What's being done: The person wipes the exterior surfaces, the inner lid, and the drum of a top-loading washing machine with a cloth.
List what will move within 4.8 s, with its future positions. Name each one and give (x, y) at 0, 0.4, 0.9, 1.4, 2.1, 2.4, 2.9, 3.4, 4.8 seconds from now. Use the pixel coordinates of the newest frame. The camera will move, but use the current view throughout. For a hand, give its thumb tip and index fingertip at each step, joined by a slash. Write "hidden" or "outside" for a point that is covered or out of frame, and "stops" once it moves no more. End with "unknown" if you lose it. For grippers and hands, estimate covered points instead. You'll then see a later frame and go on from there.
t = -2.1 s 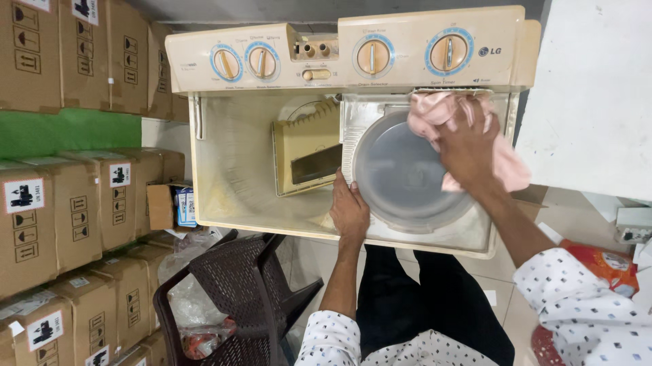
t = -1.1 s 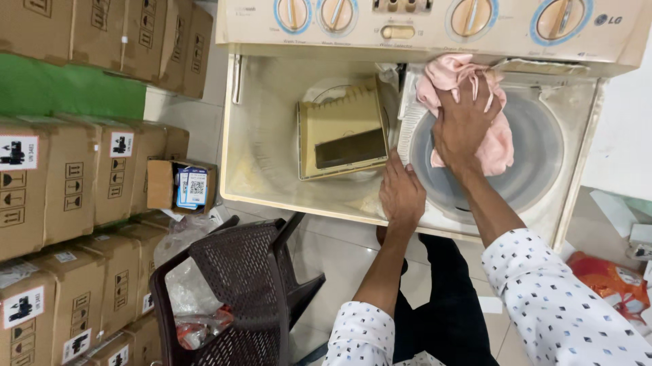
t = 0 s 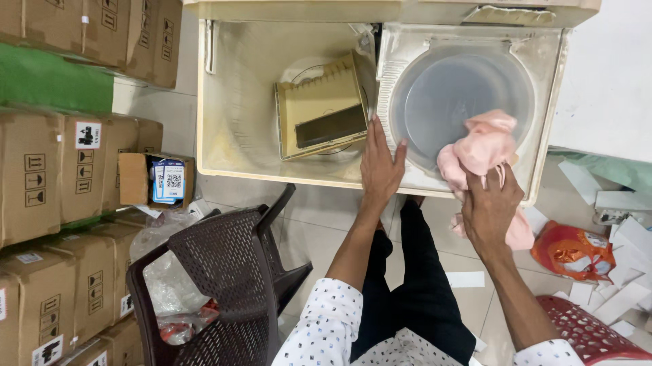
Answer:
pink cloth: (481, 158) (461, 83) (410, 83) (558, 76) (556, 70) (512, 126) (459, 73) (423, 79) (498, 135)
left hand: (397, 138)/(373, 115) (404, 145)/(372, 116) (393, 146)/(374, 116) (390, 143)/(373, 115) (391, 141)/(372, 114) (389, 143)/(375, 117) (386, 146)/(374, 117) (381, 148)/(369, 115) (418, 114)/(371, 94)
right hand: (464, 189)/(462, 168) (433, 95)/(436, 69) (387, 94)/(380, 67) (538, 95)/(541, 82) (530, 68)/(536, 36) (483, 147)/(492, 124) (432, 74)/(433, 47) (399, 88)/(392, 61) (472, 154)/(481, 126)

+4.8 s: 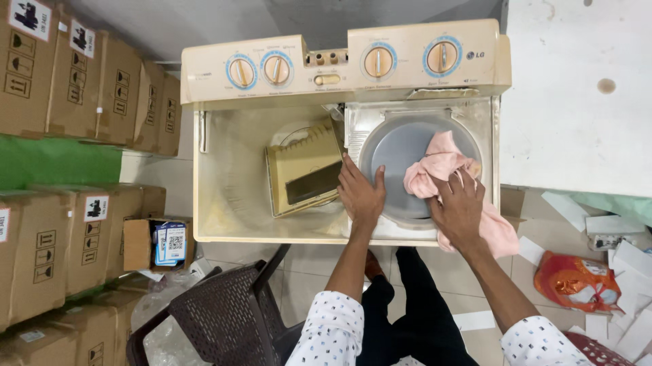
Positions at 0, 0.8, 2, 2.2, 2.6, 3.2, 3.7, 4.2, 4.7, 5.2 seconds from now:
pink cloth: (450, 181) (377, 45) (399, 127) (414, 70) (403, 49) (500, 56) (448, 48) (460, 37) (478, 79) (477, 57)
left hand: (384, 168)/(345, 154) (386, 166)/(349, 154) (338, 89)/(337, 61) (360, 48)/(356, 28) (366, 48)/(357, 31) (363, 45)/(360, 25) (388, 46)/(383, 20) (388, 44)/(385, 19) (386, 51)/(383, 26) (386, 51)/(383, 24)
right hand: (433, 197)/(435, 174) (348, 62)/(346, 26) (407, 138)/(399, 109) (412, 96)/(411, 61) (372, 29)/(379, 8) (507, 20)/(509, 18) (410, 71)/(419, 44) outside (460, 99)/(469, 69) (478, 3)/(484, 19)

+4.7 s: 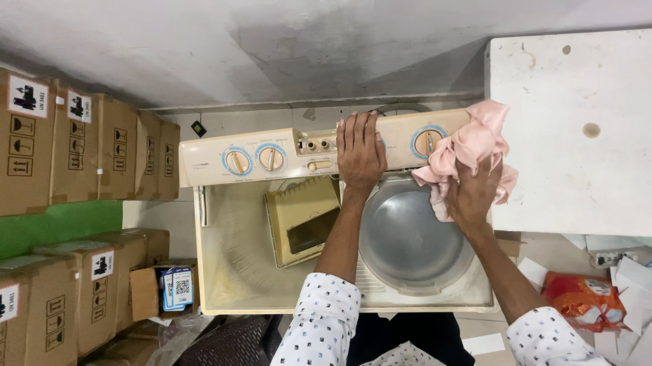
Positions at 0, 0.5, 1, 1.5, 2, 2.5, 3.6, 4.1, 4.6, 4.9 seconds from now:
pink cloth: (469, 153) (466, 128) (496, 142) (480, 132) (482, 191) (484, 145) (336, 154) (340, 155) (298, 168) (287, 143)
left hand: (377, 134)/(372, 112) (378, 134)/(373, 110) (376, 133)/(372, 110) (375, 132)/(371, 110) (373, 131)/(371, 108) (376, 133)/(370, 108) (251, 140)/(240, 127) (251, 138)/(242, 124) (233, 130)/(245, 125) (232, 132)/(233, 115)
right hand: (453, 169)/(460, 144) (463, 80)/(470, 92) (496, 139)/(499, 125) (482, 108)/(481, 109) (489, 162)/(481, 167) (485, 135)/(482, 115) (317, 133)/(327, 125) (317, 142)/(319, 122) (300, 171)/(298, 145) (279, 149)/(274, 124)

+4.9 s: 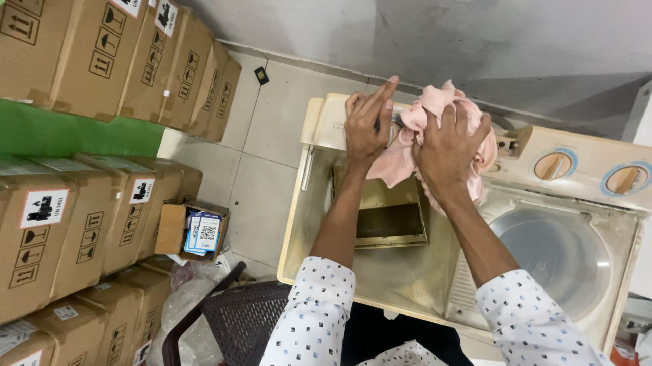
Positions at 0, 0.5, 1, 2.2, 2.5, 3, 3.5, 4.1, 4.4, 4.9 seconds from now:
pink cloth: (433, 132) (444, 138) (423, 203) (395, 131) (399, 109) (388, 92) (331, 111) (320, 101) (315, 136) (323, 154)
left hand: (389, 101)/(395, 82) (392, 104)/(396, 78) (414, 249)/(388, 194) (424, 161)/(416, 118) (425, 106)/(414, 77) (412, 96)/(406, 67) (335, 111)/(323, 92) (320, 101)/(315, 81) (318, 146)/(297, 122) (328, 156)/(309, 143)
right hand: (416, 136)/(429, 107) (418, 111)/(420, 83) (418, 208)/(411, 184) (454, 113)/(445, 95) (444, 103)/(443, 104) (437, 106)/(439, 111) (426, 116)/(426, 107) (413, 121)/(412, 104) (417, 116)/(416, 100) (425, 115)/(422, 98)

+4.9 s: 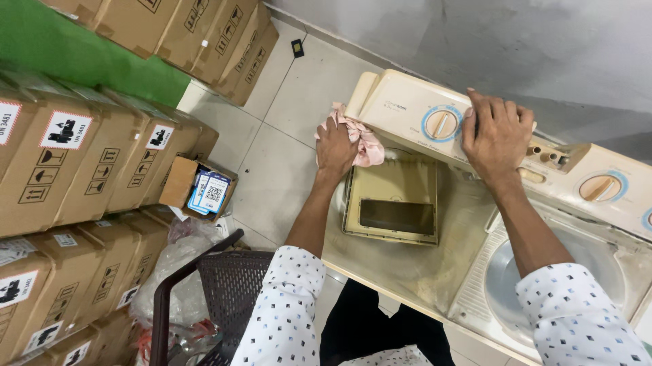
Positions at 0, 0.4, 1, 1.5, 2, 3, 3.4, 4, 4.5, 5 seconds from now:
pink cloth: (354, 137) (346, 164) (306, 224) (401, 275) (510, 361) (577, 255) (527, 222) (511, 313) (516, 227) (488, 298)
left hand: (359, 139)/(342, 123) (341, 163)/(325, 147) (306, 230)/(285, 234) (407, 283)/(375, 285) (505, 353)/(495, 344) (497, 301)/(496, 272) (484, 298)/(491, 272) (431, 316)/(454, 306) (428, 301)/(440, 285) (426, 295)/(433, 285)
right hand: (475, 111)/(476, 94) (482, 106)/(479, 92) (446, 291)/(434, 268) (489, 347)/(494, 321) outside/(543, 358) (529, 260)/(562, 236) (488, 234)/(510, 209) (472, 329)/(490, 301) (478, 233)/(500, 207) (459, 315)/(475, 287)

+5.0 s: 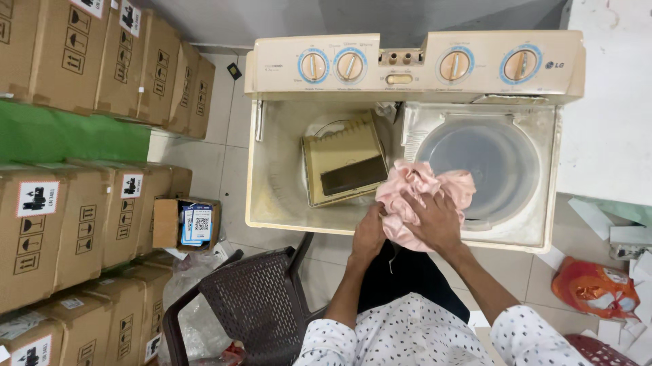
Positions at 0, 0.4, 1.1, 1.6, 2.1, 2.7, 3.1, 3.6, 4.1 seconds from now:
pink cloth: (420, 195) (455, 206) (420, 147) (505, 137) (504, 189) (529, 163) (523, 176) (531, 144) (485, 225)
left hand: (380, 218)/(383, 208) (409, 207)/(407, 181) (406, 206)/(409, 194) (409, 207)/(412, 181) (404, 210)/(410, 183) (401, 209)/(407, 183) (399, 209)/(406, 181) (397, 202)/(408, 176) (387, 207)/(387, 177)
right hand: (405, 219)/(405, 190) (438, 226)/(445, 196) (402, 164)/(406, 136) (488, 149)/(500, 121) (477, 204)/(497, 180) (518, 185)/(537, 153) (508, 195)/(523, 167) (516, 164)/(531, 136) (456, 244)/(469, 228)

